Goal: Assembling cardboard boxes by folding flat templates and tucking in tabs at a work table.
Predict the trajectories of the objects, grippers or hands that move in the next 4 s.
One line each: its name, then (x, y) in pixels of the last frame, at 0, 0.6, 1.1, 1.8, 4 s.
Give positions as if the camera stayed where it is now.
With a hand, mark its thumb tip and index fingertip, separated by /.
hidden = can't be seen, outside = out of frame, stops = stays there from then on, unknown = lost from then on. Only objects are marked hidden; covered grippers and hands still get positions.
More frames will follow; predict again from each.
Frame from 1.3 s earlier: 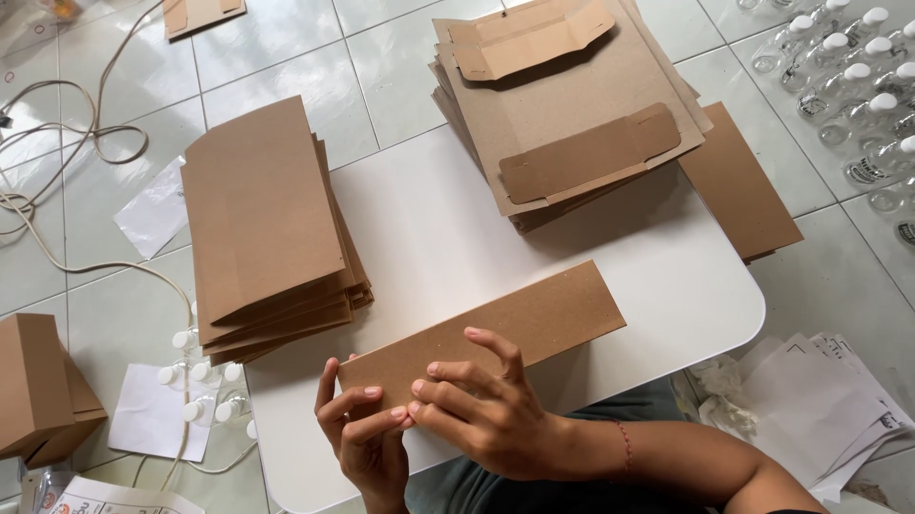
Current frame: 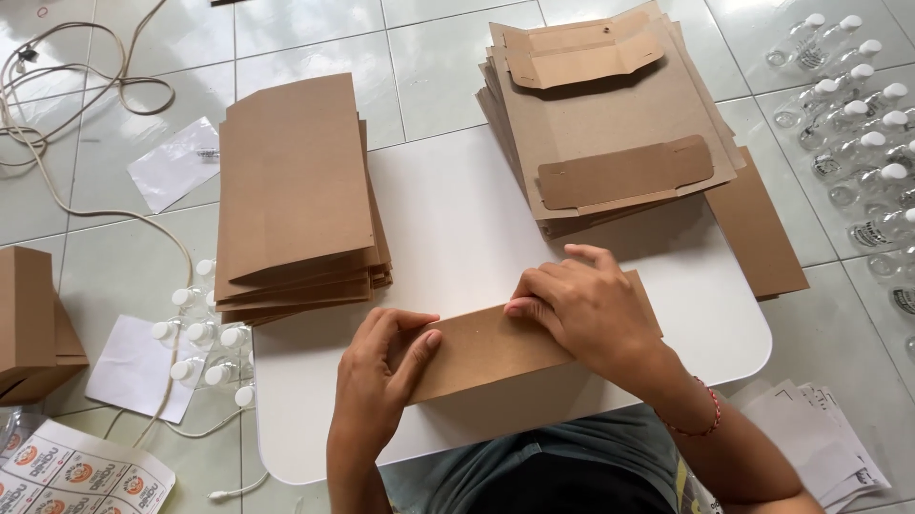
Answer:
folded brown cardboard box: (522, 340) (517, 345) (495, 311) (486, 305) (788, 210)
left hand: (436, 334)/(437, 331) (427, 411)/(370, 337) (403, 408)/(368, 350) (411, 384)/(409, 374) (432, 354)/(433, 328)
right hand: (513, 306)/(534, 306) (621, 355)/(633, 250) (616, 341)/(609, 282) (580, 335)/(579, 323) (842, 268)/(895, 256)

